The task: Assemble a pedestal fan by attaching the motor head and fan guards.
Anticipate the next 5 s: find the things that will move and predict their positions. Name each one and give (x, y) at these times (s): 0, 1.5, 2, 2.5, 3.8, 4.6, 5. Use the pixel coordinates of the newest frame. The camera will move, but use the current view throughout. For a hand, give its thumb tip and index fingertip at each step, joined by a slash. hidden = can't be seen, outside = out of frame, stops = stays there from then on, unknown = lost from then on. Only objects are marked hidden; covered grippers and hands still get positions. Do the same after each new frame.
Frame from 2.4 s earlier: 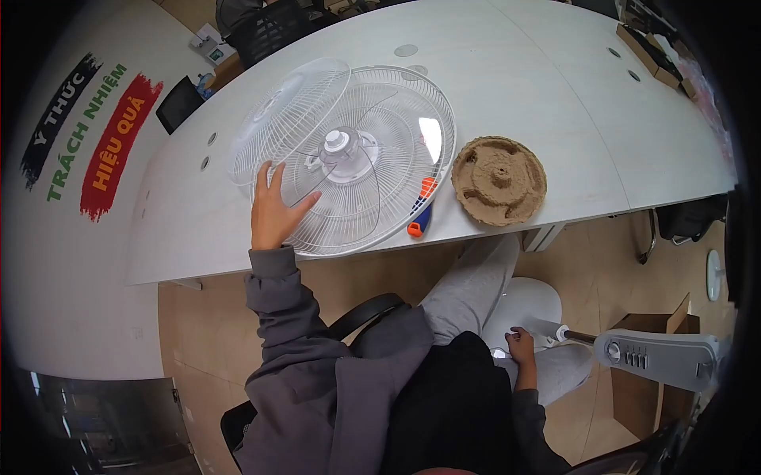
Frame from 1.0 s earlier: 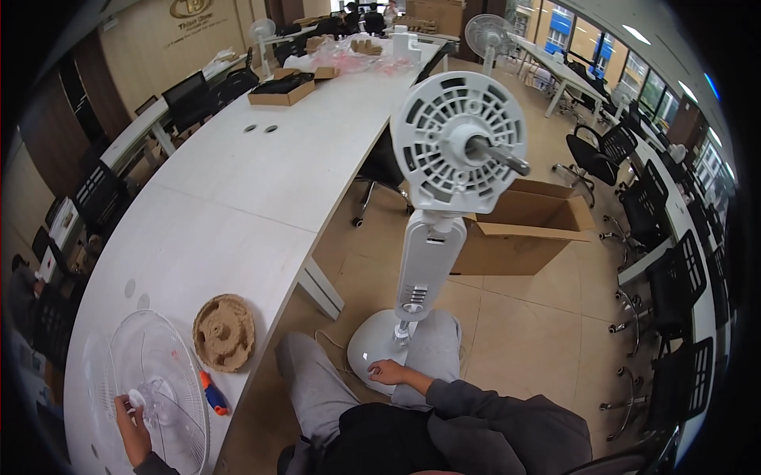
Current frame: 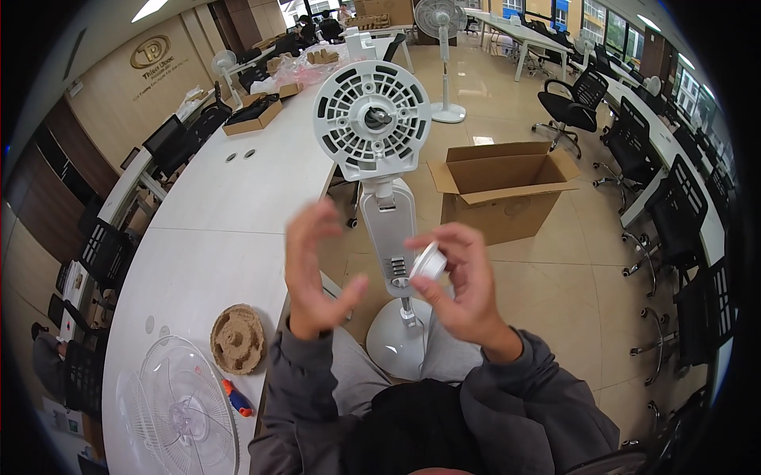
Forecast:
white ribbed blade cap knob: (428, 264) (423, 111) (466, 96) (448, 99) (469, 182) hidden hidden
left hand: (378, 287)/(324, 202) (430, 161)/(318, 98) (431, 158)/(319, 97) (429, 158)/(317, 98) (417, 232)/(325, 189) (370, 359)/(362, 348) (238, 409)/(223, 399)
right hand: (416, 280)/(432, 226) (400, 137)/(413, 76) (474, 103)/(450, 66) (437, 120)/(437, 64) (486, 157)/(448, 165) (402, 346)/(416, 359) (401, 340)/(411, 352)

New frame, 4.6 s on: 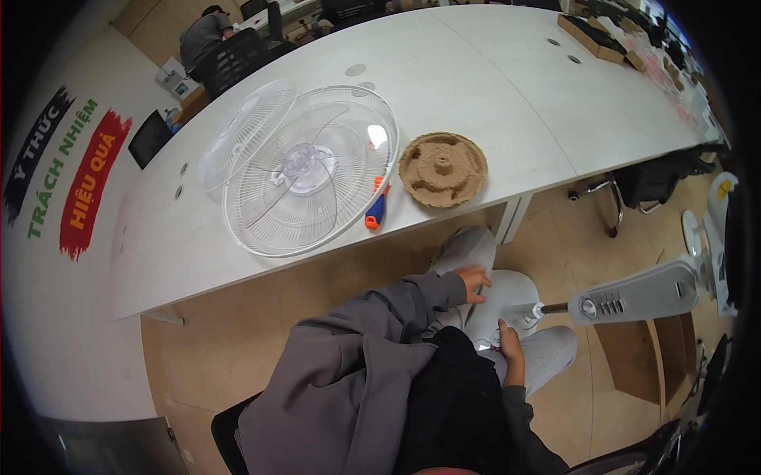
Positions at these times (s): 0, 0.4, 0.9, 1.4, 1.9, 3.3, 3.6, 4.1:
white plastic ring lock nut: (279, 178) (279, 178) (273, 181) (291, 189) hidden (714, 205) (714, 210) hidden
left hand: (484, 301)/(489, 286) (373, 218)/(372, 195) (273, 191)/(274, 180) (313, 217)/(298, 191) unknown
right hand: (501, 319)/(492, 338) (506, 315)/(498, 331) (501, 314)/(494, 327) (492, 308)/(485, 326) (501, 307)/(490, 320) (503, 312)/(492, 324) (503, 312)/(492, 325) (522, 303)/(509, 314)

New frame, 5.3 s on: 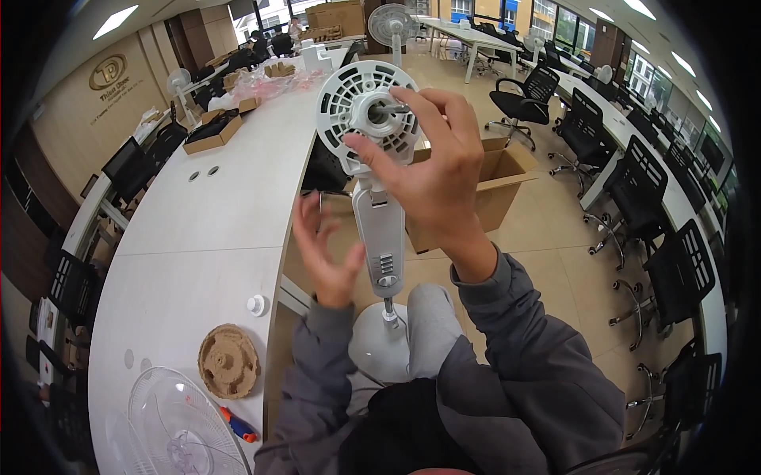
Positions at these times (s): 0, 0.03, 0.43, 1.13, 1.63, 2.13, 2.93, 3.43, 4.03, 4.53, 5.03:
white plastic ring lock nut: (377, 114) (377, 114) (370, 115) (367, 120) (355, 120) (356, 121) (367, 122) (376, 121) (412, 119) (463, 106) (486, 102)
left hand: (363, 260)/(311, 221) (363, 237)/(304, 192) (370, 168)/(323, 119) (370, 173)/(338, 127) (361, 175)/(348, 138) (364, 176)/(348, 135) (369, 174)/(344, 130) (376, 176)/(331, 124) (384, 172)/(321, 121) (396, 171)/(317, 115) (411, 176)/(313, 119)
right hand: (364, 144)/(404, 90) (363, 141)/(401, 92) (378, 139)/(384, 88) (376, 136)/(382, 86) (388, 132)/(377, 62) (381, 141)/(379, 73) (390, 137)/(373, 81) (374, 144)/(368, 94) (402, 150)/(401, 78) (402, 144)/(425, 69) (405, 139)/(449, 57)

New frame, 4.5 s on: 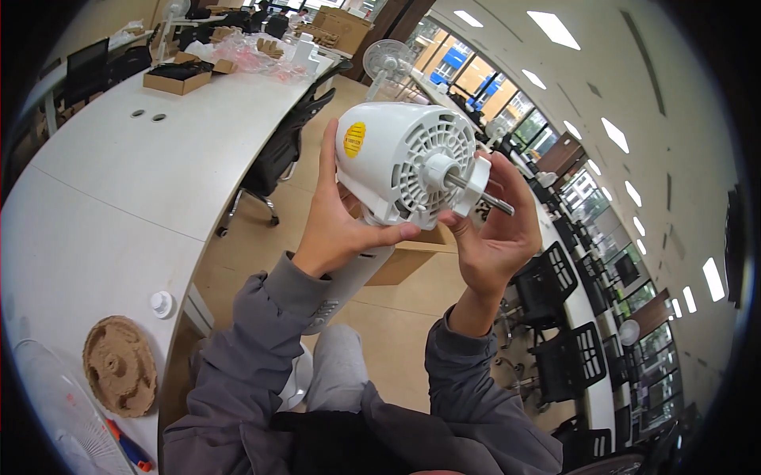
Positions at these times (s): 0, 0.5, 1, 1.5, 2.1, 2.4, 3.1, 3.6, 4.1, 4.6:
white plastic ring lock nut: (472, 188) (483, 190) (472, 187) (437, 177) (429, 174) (434, 171) (443, 176) (439, 177) (447, 176) (433, 175)
white pedestal fan with bare motor head: (407, 163) (404, 163) (404, 161) (398, 165) (373, 157) (370, 149) (354, 147) (347, 145) (357, 147) (363, 148)
left hand: (414, 231)/(337, 123) (420, 240)/(334, 125) (420, 239)/(336, 123) (407, 233)/(331, 121) (374, 221)/(329, 143) (374, 217)/(339, 158) (357, 214)/(323, 154) (349, 215)/(320, 161) (357, 216)/(332, 165) (367, 220)/(336, 167)
right hand: (435, 209)/(498, 156) (459, 213)/(518, 157) (440, 209)/(516, 154) (414, 198)/(462, 156) (404, 189)/(453, 156) (408, 189)/(457, 152) (422, 197)/(470, 151) (416, 200)/(458, 152) (419, 196)/(479, 149) (406, 193)/(457, 156)

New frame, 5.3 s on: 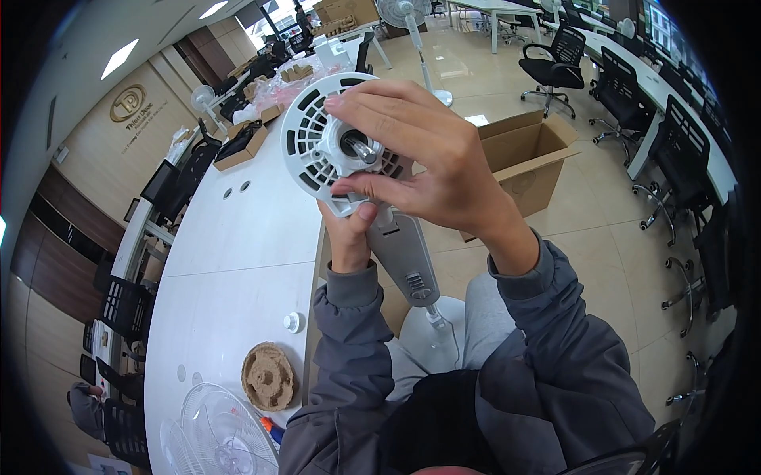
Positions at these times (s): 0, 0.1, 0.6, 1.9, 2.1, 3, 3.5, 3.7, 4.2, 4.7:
left hand: (368, 206)/(347, 158) (368, 207)/(347, 158) (369, 205)/(345, 156) (367, 203)/(344, 158) (367, 204)/(342, 154) (366, 207)/(343, 156) (290, 181)/(323, 131) (303, 166)/(333, 124) (322, 164)/(338, 130) (308, 175)/(327, 137)
right hand: (353, 177)/(335, 113) (356, 178)/(337, 113) (355, 175)/(332, 119) (355, 171)/(331, 113) (363, 177)/(328, 118) (368, 177)/(332, 101) (363, 169)/(341, 89) (359, 178)/(338, 101) (371, 156)/(342, 111) (366, 155)/(364, 116)

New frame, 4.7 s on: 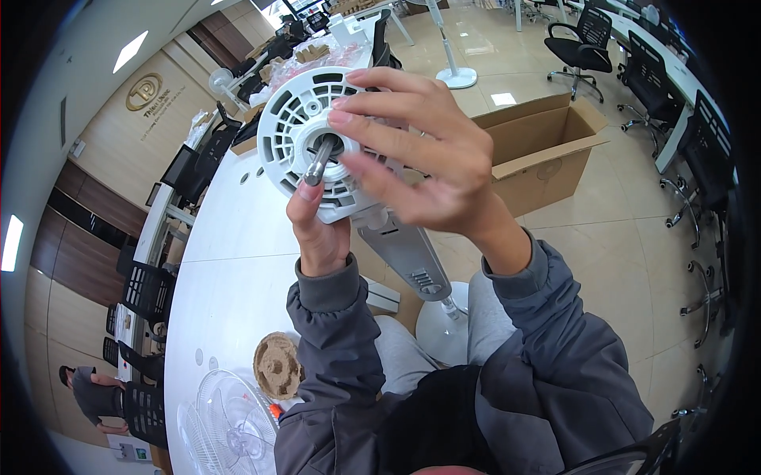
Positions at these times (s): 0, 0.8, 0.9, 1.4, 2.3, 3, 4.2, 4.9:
white pedestal fan with bare motor head: (329, 141) (322, 144) (320, 144) (333, 141) (314, 153) (325, 140) (342, 138) (353, 131)
left hand: (295, 183)/(322, 134) (263, 175)/(289, 128) (252, 174)/(261, 130) (343, 170)/(309, 108) (346, 149)/(297, 123) (334, 148)/(282, 118) (308, 142)/(314, 97) (357, 211)/(351, 144)
right hand: (353, 162)/(342, 122) (348, 181)/(316, 131) (347, 182)/(318, 134) (357, 182)/(319, 125) (398, 102)/(352, 86) (358, 186)/(336, 127) (381, 156)/(309, 119) (373, 169)/(307, 125)

